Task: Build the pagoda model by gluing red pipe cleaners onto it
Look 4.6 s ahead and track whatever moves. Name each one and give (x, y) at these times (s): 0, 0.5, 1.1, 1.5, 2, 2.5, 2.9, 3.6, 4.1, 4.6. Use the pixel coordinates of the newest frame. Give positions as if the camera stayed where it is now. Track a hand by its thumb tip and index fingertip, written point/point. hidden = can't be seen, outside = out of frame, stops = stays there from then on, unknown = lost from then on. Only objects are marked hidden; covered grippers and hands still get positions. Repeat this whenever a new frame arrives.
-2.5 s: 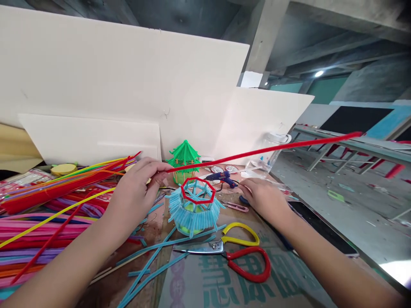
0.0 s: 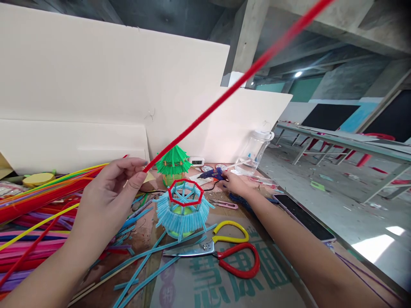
red pipe cleaner: (234, 87) (242, 90) (269, 89) (313, 259) (321, 195) (307, 197) (306, 199) (248, 180) (212, 181) (207, 180)
blue hot glue gun: (213, 175) (213, 174) (213, 174) (219, 166) (229, 162) (227, 163) (225, 165) (214, 174) (212, 174) (209, 174)
left hand: (146, 172)/(144, 164) (146, 174)/(145, 165) (148, 175)/(148, 167) (209, 216)/(223, 217) (232, 195)/(236, 179) (227, 196)/(225, 187) (237, 210)/(239, 200) (176, 191)/(173, 191) (169, 177)/(170, 180) (164, 192)/(170, 180)
right hand: (222, 182)/(220, 179) (223, 183)/(223, 175) (217, 179)/(218, 178) (222, 171)/(224, 175) (233, 169)/(232, 171) (233, 171)/(233, 172) (230, 172)/(227, 171) (224, 184)/(223, 179) (205, 187)/(199, 176) (213, 184)/(201, 178)

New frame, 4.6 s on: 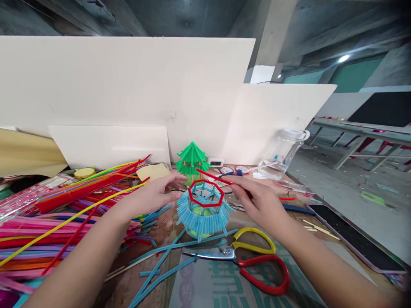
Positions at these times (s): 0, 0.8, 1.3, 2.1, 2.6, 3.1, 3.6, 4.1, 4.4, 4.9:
red pipe cleaner: (228, 182) (235, 192) (237, 195) stops
left hand: (185, 192)/(190, 180) (191, 182)/(187, 190) (192, 184)/(188, 188) (192, 187)/(189, 187) stops
right hand: (235, 186)/(222, 180) (228, 191)/(219, 190) (228, 193)/(218, 192) (229, 195)/(222, 191) (230, 199)/(224, 198) (234, 197)/(228, 196) (233, 199)/(226, 199) stops

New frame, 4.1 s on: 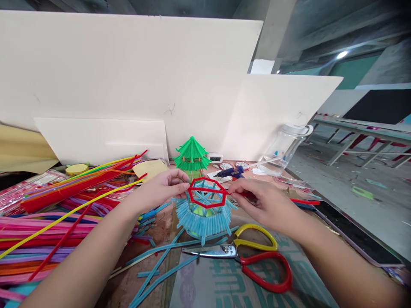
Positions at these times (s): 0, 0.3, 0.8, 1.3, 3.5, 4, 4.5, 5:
red pipe cleaner: (244, 194) (245, 194) (242, 194) (247, 192) (250, 174) (242, 146) (265, 173) (273, 193)
blue pagoda model with red rim: (205, 211) (205, 212) (204, 210) (203, 208) (196, 191) (190, 184) (203, 199) (207, 206)
scissors with red and yellow handles: (236, 252) (236, 252) (236, 252) (236, 252) (238, 254) (270, 215) (249, 191) (249, 195)
left hand: (193, 185)/(189, 184) (192, 184)/(189, 185) (192, 186)/(188, 185) (189, 184)/(187, 184) (183, 178)/(184, 170) (177, 171)/(179, 161) (188, 182)/(192, 172) (191, 187)/(195, 178)
right hand: (237, 195)/(230, 197) (236, 194)/(231, 197) (236, 195)/(232, 197) (243, 194)/(237, 190) (267, 259)/(232, 245) (263, 228)/(260, 205) (236, 202)/(243, 179) (238, 207)/(240, 185)

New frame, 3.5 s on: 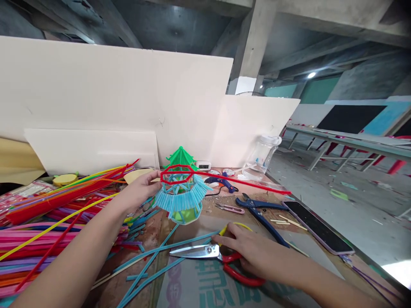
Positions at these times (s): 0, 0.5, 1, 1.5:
red pipe cleaner: (228, 179) (220, 155) (239, 177) (245, 194)
blue pagoda model with red rim: (182, 195) (177, 188) (187, 201) (191, 207)
scissors with red and yellow handles: (220, 252) (247, 214) (228, 194) (228, 197)
left hand: (170, 184)/(172, 177) (165, 177)/(167, 169) (174, 187)/(179, 178) (177, 191)/(181, 183)
right hand: (244, 253)/(215, 243) (240, 226)/(238, 206) (217, 203)/(223, 183) (218, 207)/(220, 189)

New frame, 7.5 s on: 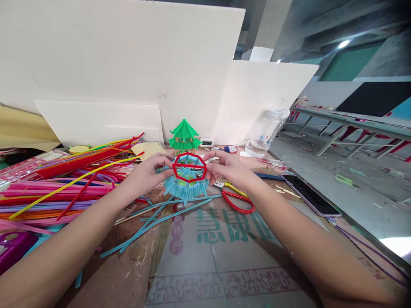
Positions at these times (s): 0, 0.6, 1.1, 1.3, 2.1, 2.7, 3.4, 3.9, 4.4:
red pipe cleaner: hidden hidden hidden hidden hidden (227, 140) (202, 154) (199, 156) (201, 162)
left hand: (175, 171)/(173, 172) (174, 168)/(176, 169) (175, 162)/(175, 168) (174, 163)/(173, 170) (173, 169)/(171, 168) (168, 173)/(173, 170) (176, 143)/(178, 144) (174, 149)/(178, 151) (171, 149)/(178, 150)
right hand: (203, 166)/(203, 161) (204, 167)/(202, 162) (202, 168)/(202, 164) (202, 167)/(202, 164) (216, 177)/(211, 176) (236, 145)/(236, 144) (212, 159)/(205, 156) (209, 161)/(202, 158) (208, 165)/(200, 163)

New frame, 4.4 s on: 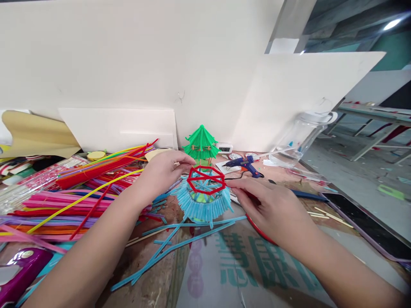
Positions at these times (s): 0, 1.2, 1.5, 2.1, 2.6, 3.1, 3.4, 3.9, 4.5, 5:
red pipe cleaner: (229, 187) (256, 236) stops
blue pagoda model with red rim: (204, 196) (206, 201) (207, 204) (209, 207) (212, 211) (213, 212) (213, 212) (213, 212) (212, 211) (208, 198)
blue hot glue gun: (242, 163) (242, 163) (241, 164) (274, 145) (268, 182) (261, 182) (260, 181) (261, 181) (261, 182) (278, 152)
left hand: (189, 165)/(196, 165) (196, 181)/(201, 181) (197, 182)/(202, 183) (197, 184)/(202, 185) (203, 186)/(205, 187) (200, 187)/(204, 187) (201, 187)/(204, 188) (202, 187)/(203, 189) (201, 186)/(204, 187) (199, 180)/(200, 179)
right hand: (237, 191)/(226, 185) (254, 175)/(259, 167) (244, 172)/(247, 170) (258, 158)/(252, 158) (251, 196)/(240, 185) (244, 193)/(236, 187) (244, 192)/(236, 188) (243, 190)/(235, 184) (243, 193)/(234, 185) (266, 159)/(259, 174)

